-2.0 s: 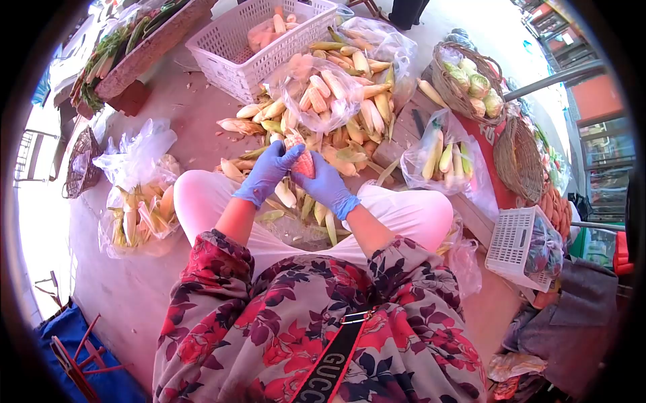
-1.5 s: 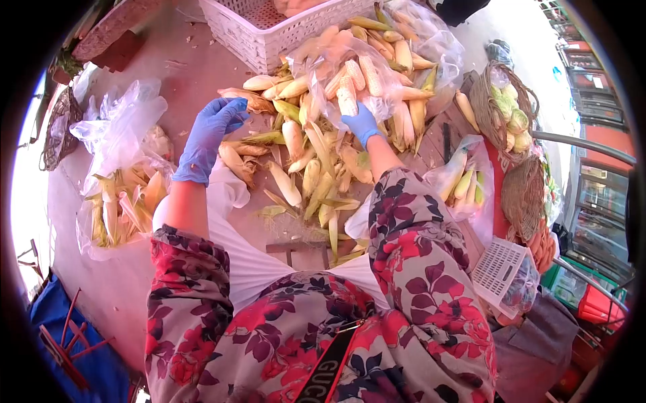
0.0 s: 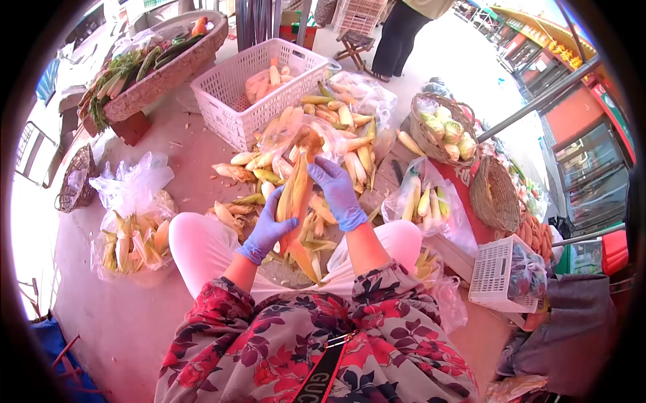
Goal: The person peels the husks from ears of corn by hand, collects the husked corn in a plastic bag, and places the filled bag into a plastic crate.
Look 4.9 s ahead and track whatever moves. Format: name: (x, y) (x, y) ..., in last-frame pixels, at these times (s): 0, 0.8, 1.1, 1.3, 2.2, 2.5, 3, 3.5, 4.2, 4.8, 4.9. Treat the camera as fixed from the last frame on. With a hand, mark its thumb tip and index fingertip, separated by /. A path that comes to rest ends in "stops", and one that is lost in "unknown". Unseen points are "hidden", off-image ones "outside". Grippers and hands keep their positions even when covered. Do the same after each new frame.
large ear of corn: (296, 193) (294, 219) (291, 216) (312, 217) (254, 194) (313, 182) (333, 181) (274, 184) (271, 177) (326, 220) (306, 232)
corn husk with silk: hidden hidden hidden hidden hidden (271, 198) (283, 222) (290, 241) (440, 194) hidden hidden
left hand: (298, 220)/(288, 188) (297, 215)/(292, 202) (296, 211)/(292, 204) (303, 222)/(302, 214) (211, 147)/(224, 139) (259, 181)/(263, 182) (258, 195)/(244, 183) (287, 189)/(294, 176) (280, 198)/(266, 180) (317, 224)/(311, 210) (309, 232)/(301, 221)
right hand: (312, 164)/(308, 161) (304, 222)/(302, 209) (304, 212)/(305, 204) (325, 185)/(326, 189) (284, 240)/(296, 203) (318, 170)/(314, 163) (331, 159)/(327, 164) (282, 217)/(283, 196) (412, 173)/(415, 170) (366, 229)/(380, 204) (316, 219)/(336, 218)

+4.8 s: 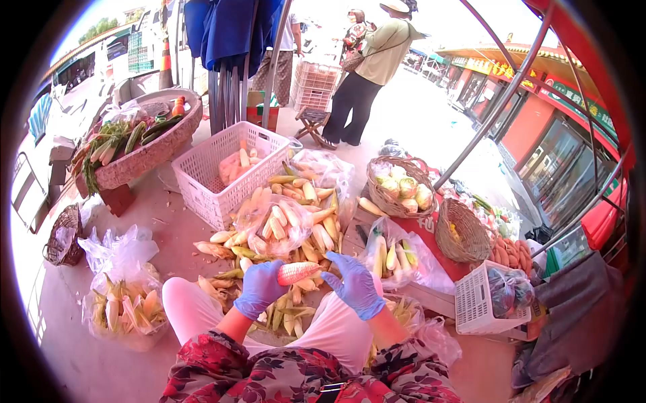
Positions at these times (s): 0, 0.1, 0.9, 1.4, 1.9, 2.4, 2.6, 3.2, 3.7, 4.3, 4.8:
large ear of corn: (293, 273) (278, 284) (271, 293) (269, 287) (233, 252) (271, 278) (269, 271) (260, 229) (269, 232) stops
clear plastic bag of husked corn: (276, 224) (276, 224) (276, 224) (276, 224) (276, 224) (276, 224) (276, 224) (272, 220) (273, 207) (275, 220) (275, 219)
left hand: (288, 279)/(282, 269) (282, 287)/(275, 278) (277, 295)/(271, 292) (278, 291)/(273, 281) (236, 233)/(239, 227) (267, 259)/(277, 265) (240, 251)/(242, 250) (254, 241)/(242, 241) (238, 209)/(241, 211) (254, 232)/(254, 236) (245, 227)/(245, 232)
right hand: (325, 275)/(334, 255) (286, 275)/(304, 274) (272, 279)/(285, 288) (278, 269)/(281, 284) (409, 268)/(402, 279) (275, 279)/(281, 266) (264, 268)/(266, 277) (267, 239)/(273, 229) (316, 206)/(313, 207) (273, 247)/(280, 246) (280, 256)/(282, 262)

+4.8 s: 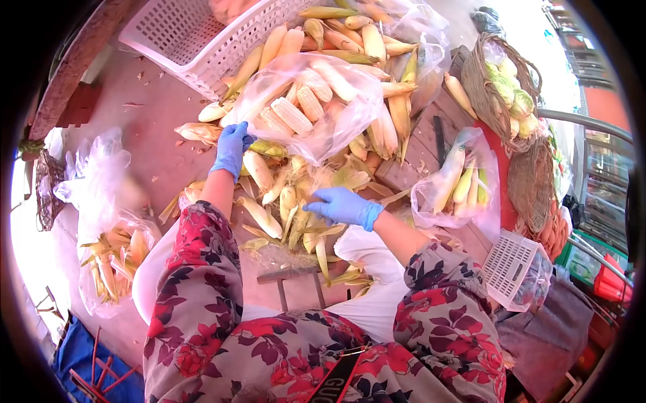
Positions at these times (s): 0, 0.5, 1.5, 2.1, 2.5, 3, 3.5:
large ear of corn: (292, 116) (292, 116) hidden (187, 40) hidden hidden hidden
clear plastic bag of husked corn: (306, 105) (301, 101) (294, 12) (190, 25) (193, 40) (198, 33) (176, 37)
left hand: (245, 120)/(246, 127) (245, 124)/(236, 130) outside (137, 47)/(141, 41) (151, 53)/(152, 49) (157, 52)/(149, 51) (143, 66)/(133, 61)
right hand: (311, 208)/(312, 205) (342, 122)/(358, 107) outside outside outside outside (260, 62)/(248, 57)

